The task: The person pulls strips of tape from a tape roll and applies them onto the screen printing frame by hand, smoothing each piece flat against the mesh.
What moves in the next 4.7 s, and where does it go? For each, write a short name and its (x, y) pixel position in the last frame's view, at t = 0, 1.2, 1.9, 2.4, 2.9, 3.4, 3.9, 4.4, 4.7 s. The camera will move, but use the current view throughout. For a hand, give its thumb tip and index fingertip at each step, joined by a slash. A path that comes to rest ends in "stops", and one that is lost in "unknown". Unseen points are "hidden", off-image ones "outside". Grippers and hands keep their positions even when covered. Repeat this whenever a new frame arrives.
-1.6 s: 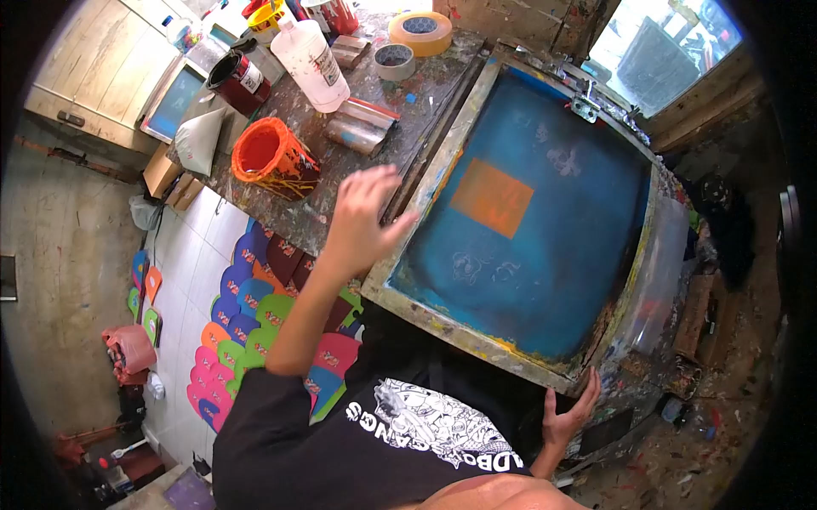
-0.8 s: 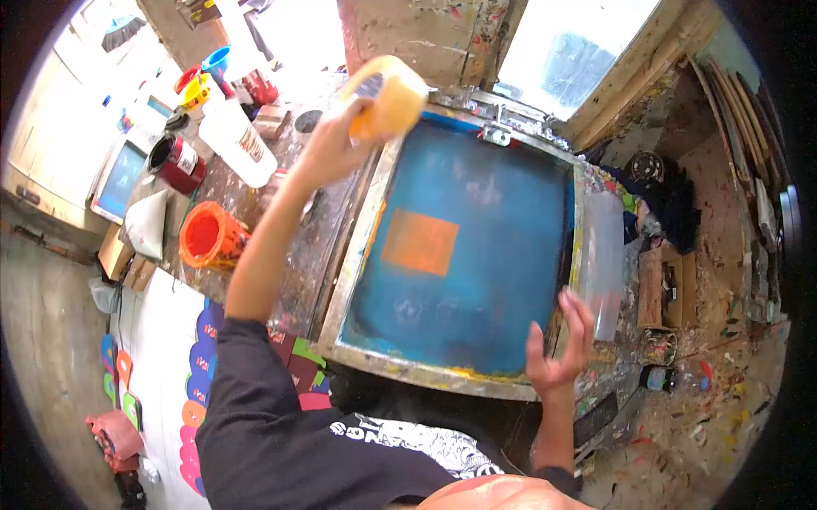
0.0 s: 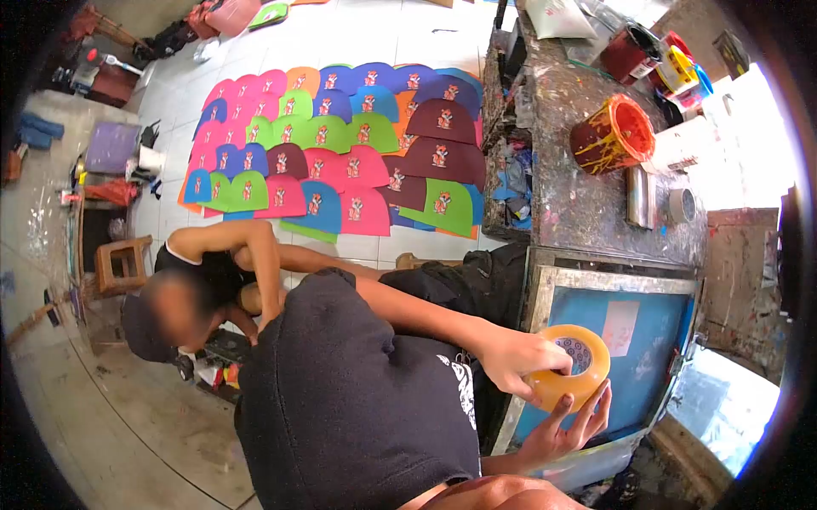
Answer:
roll of clear yellowish packing tape: (568, 367) (588, 373) (623, 433) (618, 450) (614, 449) (613, 458) (604, 461) (599, 452) (597, 458)
left hand: (531, 408)/(559, 382) (533, 418)/(562, 386) (525, 421)/(563, 401) (583, 402)/(576, 388) (605, 376)/(574, 389) (581, 421)/(570, 394) (512, 429)/(538, 419) (503, 420)/(531, 411) (504, 426)/(531, 416)
right hand: (569, 394)/(606, 380) (603, 384)/(613, 368) (571, 409)/(602, 411) (552, 418)/(597, 413) (546, 415)/(589, 410) (549, 427)/(587, 425) (565, 433)/(587, 442) (562, 425)/(583, 433) (562, 430)/(581, 439)

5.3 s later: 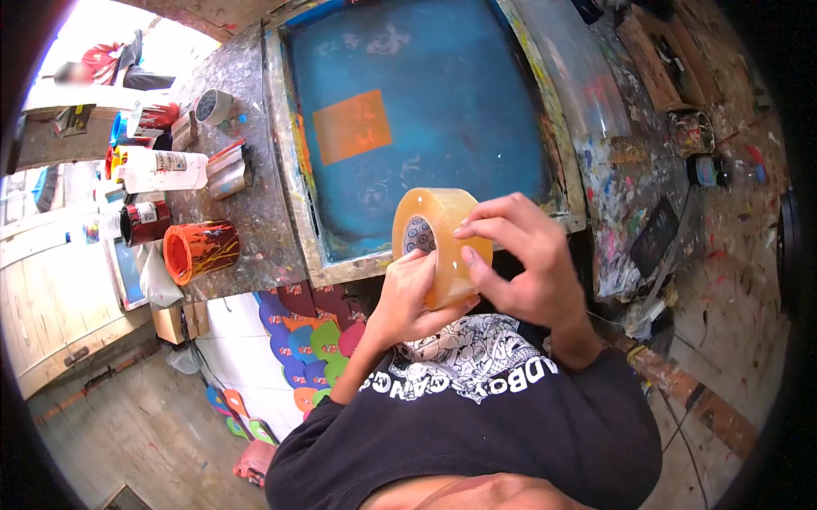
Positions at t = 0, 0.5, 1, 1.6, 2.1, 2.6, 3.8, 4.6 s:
roll of clear yellowish packing tape: (440, 245) (439, 247) (446, 251) (445, 254) (391, 289) (341, 290) (204, 387) (265, 287)
strip of clear tape: hidden hidden hidden hidden hidden hidden (530, 430) (456, 172)
left hand: (469, 304)/(456, 266) (469, 307)/(456, 267) (470, 311)/(463, 272) (469, 315)/(463, 277) (412, 343)/(396, 303) (362, 338)/(355, 296) (289, 479)/(259, 463) (289, 305)/(295, 290)
right hand: (467, 260)/(470, 232) (474, 245)/(475, 230) (484, 259)/(481, 243) (488, 272)/(495, 261) (441, 275)/(430, 269) (355, 274)/(347, 257) (651, 280)/(671, 249) (488, 141)/(481, 130)

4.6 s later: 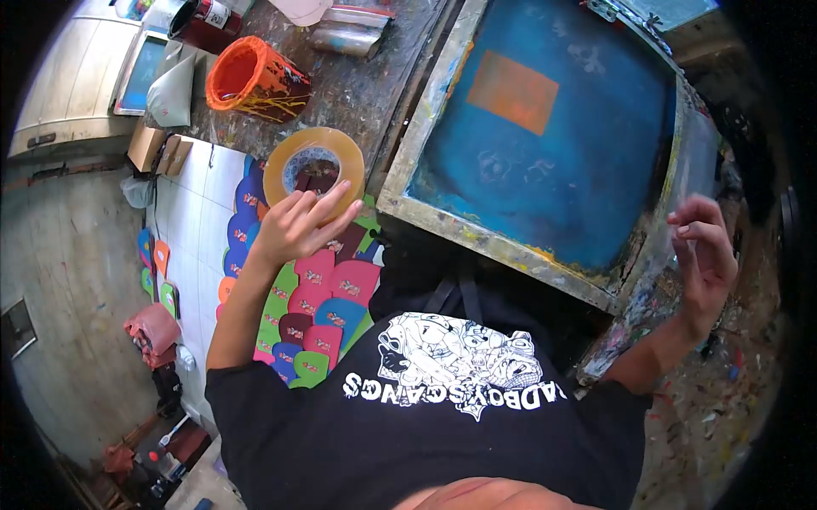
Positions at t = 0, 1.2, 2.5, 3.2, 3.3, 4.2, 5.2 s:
roll of clear yellowish packing tape: (314, 173) (325, 171) (325, 171) (325, 171) (325, 171) (356, 227) (269, 320)
strip of clear tape: (664, 249) (540, 147) (525, 158) (503, 159) stops
left hand: (331, 211)/(356, 201) (505, 213)/(497, 209) (481, 217)/(463, 190) (505, 240)/(492, 234) (503, 248)/(496, 236) (373, 264)/(343, 234) (340, 466)/(417, 496)
right hand: (673, 238)/(679, 231) (547, 100)/(548, 95) (535, 112)/(549, 98) (523, 94)/(520, 80) (488, 104)/(486, 86) (449, 189)/(443, 179) (648, 311)/(648, 309)

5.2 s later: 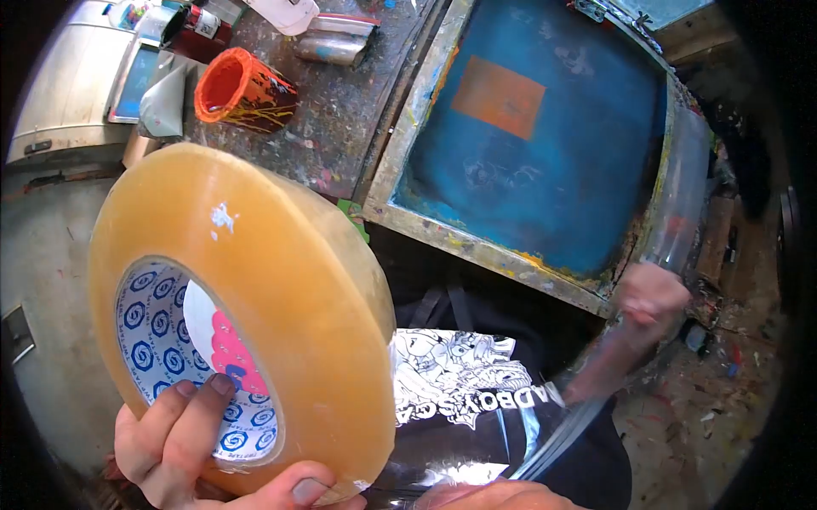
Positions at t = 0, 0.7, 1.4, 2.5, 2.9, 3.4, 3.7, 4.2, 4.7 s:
roll of clear yellowish packing tape: (240, 329) (294, 192) (304, 182) stops
strip of clear tape: (555, 440) (580, 171) (531, 137) (493, 148) (487, 152) (476, 151) (475, 156) (475, 156) hidden
left hand: (312, 473)/(380, 505) (327, 225)/(332, 210) (501, 205)/(492, 186) (462, 208)/(448, 197) (463, 212)/(442, 192) (444, 211)/(420, 180) (447, 199)/(434, 177) (495, 251)/(470, 241) (331, 250)/(314, 220)
right hand: (638, 316)/(639, 314) (661, 182)/(658, 160) (562, 94)/(542, 45) (514, 95)/(510, 89) (515, 100)/(508, 95) (497, 92)/(507, 74) (493, 98)/(494, 89) (533, 165)/(522, 153) (373, 247)/(382, 182)

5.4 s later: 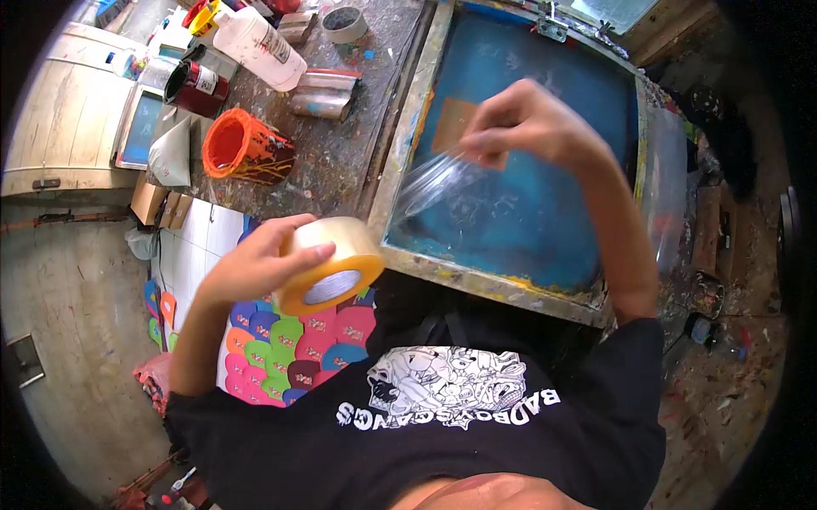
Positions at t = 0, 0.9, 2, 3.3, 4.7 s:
roll of clear yellowish packing tape: (327, 265) (233, 323) (299, 218) stops
strip of clear tape: (428, 185) (472, 460) (573, 226) (555, 230) (560, 215)
left hand: (334, 249)/(330, 243) (281, 453)/(277, 458) (525, 217)/(536, 197) (566, 173)/(573, 157) (576, 197)/(589, 176)
right hand: (470, 149)/(471, 152) (605, 284)/(610, 287) (628, 244)/(633, 232) (549, 285)/(574, 279) (549, 279)/(562, 270)

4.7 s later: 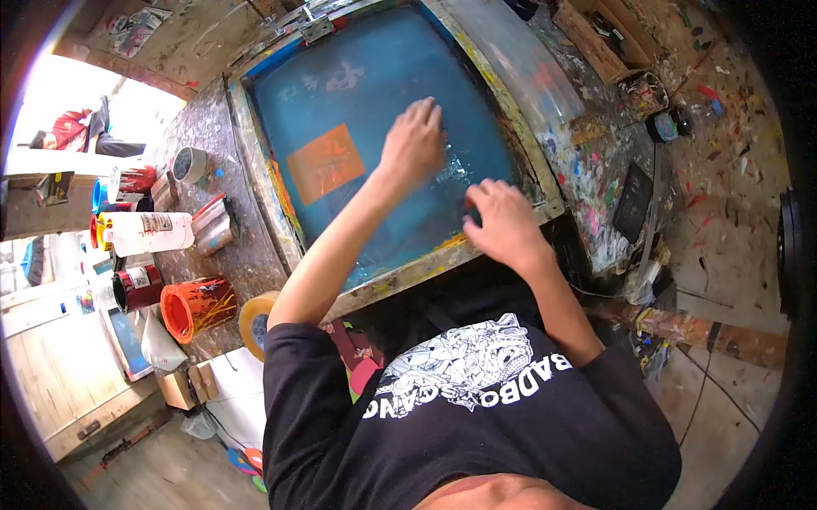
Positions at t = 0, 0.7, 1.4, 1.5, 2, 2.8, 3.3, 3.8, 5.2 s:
roll of clear yellowish packing tape: (260, 324) (260, 324) (278, 358) (282, 347) (212, 337) (265, 351) (267, 310) stops
strip of clear tape: hidden hidden hidden (269, 284) (384, 240) (518, 147) (374, 176) (474, 157) (464, 165)
left hand: (438, 134)/(434, 108) (253, 280)/(221, 259) (287, 375)/(270, 373) (284, 359)/(276, 359) (244, 345)/(214, 323) (310, 365)/(308, 358) (435, 282)/(325, 148) (414, 149)/(407, 146) (427, 103)/(420, 80)
right hand: (469, 219)/(475, 201) (346, 302)/(322, 257) (270, 320)/(268, 311) (267, 297)/(264, 289) (447, 105)/(443, 89) (518, 131)/(517, 126) (421, 180)/(394, 172) (547, 173)/(547, 167) (501, 215)/(512, 182)

